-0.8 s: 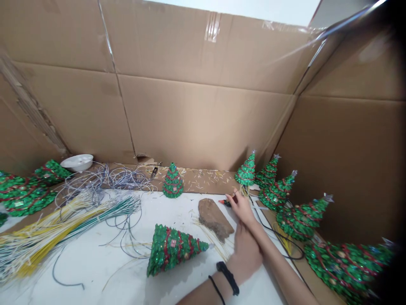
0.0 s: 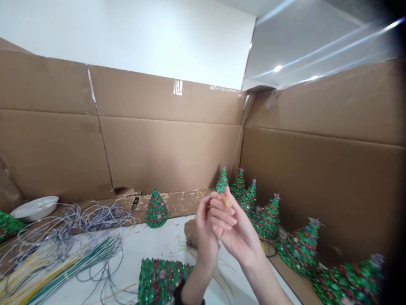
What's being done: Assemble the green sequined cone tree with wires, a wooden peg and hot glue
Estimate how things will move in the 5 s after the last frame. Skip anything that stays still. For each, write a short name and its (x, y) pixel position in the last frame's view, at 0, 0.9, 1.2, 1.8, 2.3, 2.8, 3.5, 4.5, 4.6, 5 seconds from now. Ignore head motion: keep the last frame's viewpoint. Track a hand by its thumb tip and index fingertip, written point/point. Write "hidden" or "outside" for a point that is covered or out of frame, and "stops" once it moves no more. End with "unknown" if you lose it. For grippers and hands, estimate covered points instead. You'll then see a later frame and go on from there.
wooden peg: (226, 202) (179, 241) (175, 240) (174, 235) (169, 236) (164, 236) (175, 238) (172, 241) stops
right hand: (225, 188)/(228, 203) (177, 221)/(175, 226) (180, 219)/(175, 227) (180, 216)/(174, 229) (177, 216)/(175, 242) (174, 215)/(169, 240) (170, 229)/(173, 234) (166, 233)/(175, 241) (166, 233)/(174, 239) (170, 234)/(178, 236)

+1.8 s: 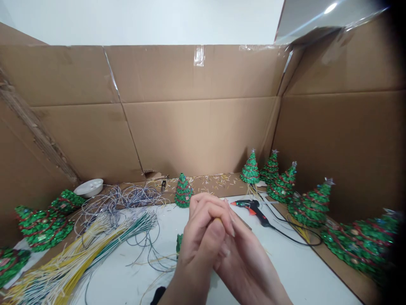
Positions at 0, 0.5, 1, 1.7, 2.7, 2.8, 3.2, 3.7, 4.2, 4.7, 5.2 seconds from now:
wooden peg: (218, 221) (211, 221) (205, 221) (216, 223) stops
left hand: (220, 214)/(227, 238) (203, 207)/(216, 235) (184, 204)/(211, 237) (235, 224)/(227, 237) (242, 234)/(235, 237) (238, 230)/(235, 237) (217, 216)/(237, 239) (210, 216)/(246, 226) (213, 221)/(248, 225) (211, 212)/(241, 226) (216, 214)/(242, 235)
right hand: (222, 201)/(215, 214) (218, 201)/(219, 228) (213, 200)/(211, 226) (210, 213)/(213, 219) (207, 218)/(217, 227) (208, 218)/(216, 224) (211, 219)/(218, 221) (222, 210)/(226, 217) (227, 205)/(229, 215) (219, 202)/(222, 213) (226, 201)/(221, 209)

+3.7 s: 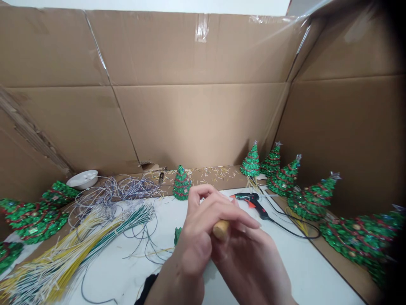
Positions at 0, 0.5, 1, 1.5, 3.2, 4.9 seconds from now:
wooden peg: (220, 230) (220, 229) (220, 224) (218, 226) (275, 211) hidden
left hand: (217, 223)/(258, 231) (221, 228)/(260, 230) (216, 215)/(249, 229) (223, 217)/(251, 240) (164, 247)/(164, 248) (175, 255)/(171, 271)
right hand: (229, 210)/(232, 218) (234, 205)/(236, 216) (224, 201)/(227, 213) (232, 200)/(225, 207) (273, 211)/(276, 208) unknown

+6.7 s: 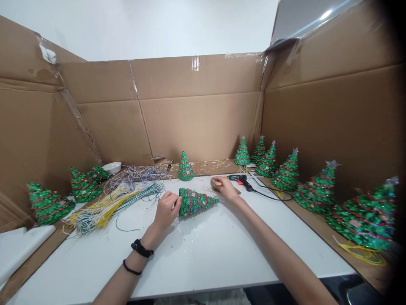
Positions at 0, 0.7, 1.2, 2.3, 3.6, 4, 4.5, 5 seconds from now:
wooden peg: (218, 183) (211, 198) (214, 184) (208, 191) (197, 205) (203, 204) (202, 208) (223, 185)
thin pale wire: hidden (196, 211) (195, 203) (193, 209) (192, 205) (190, 198) (188, 200) hidden
left hand: (180, 197)/(177, 208) (195, 210)/(197, 222) (196, 202)/(199, 209) (195, 201)/(197, 210) (191, 205)/(195, 209) (185, 197)/(186, 202) (184, 197)/(184, 209) (183, 215)/(178, 214)
right hand: (217, 183)/(211, 180) (193, 195)/(193, 194) (198, 185)/(198, 191) (193, 193)/(188, 191) (196, 198)/(192, 199) (194, 197)/(192, 198) (193, 200)/(191, 203) (219, 180)/(216, 179)

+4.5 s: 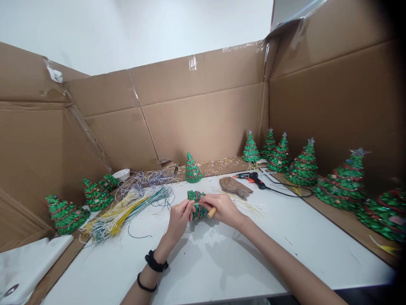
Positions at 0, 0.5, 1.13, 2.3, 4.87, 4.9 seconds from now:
green sequined cone tree: (199, 206) (207, 206) (206, 195) (204, 196) hidden hidden
wooden peg: (212, 212) (233, 185) (227, 186) (223, 192) (234, 186) (233, 187)
thin pale wire: (197, 203) hidden hidden hidden (223, 194) (223, 194)
left hand: (193, 200)/(194, 214) (193, 220)/(188, 218) (192, 190)/(192, 197) (190, 191)/(198, 194) unknown
right hand: (203, 203)/(200, 207) (228, 180)/(224, 179) (223, 185)/(221, 187) (221, 191)/(220, 194) (232, 184)/(230, 185) (232, 185)/(231, 187)

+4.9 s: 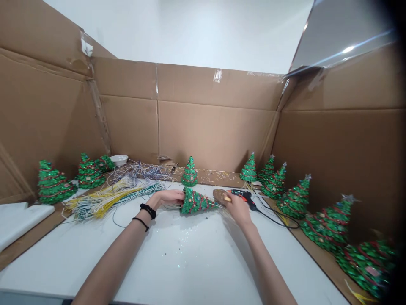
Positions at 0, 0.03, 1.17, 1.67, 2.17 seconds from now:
wooden peg: (227, 199) (227, 200) (217, 203) stops
right hand: (227, 197)/(224, 198) (226, 198)/(224, 200) (216, 199)/(215, 204) stops

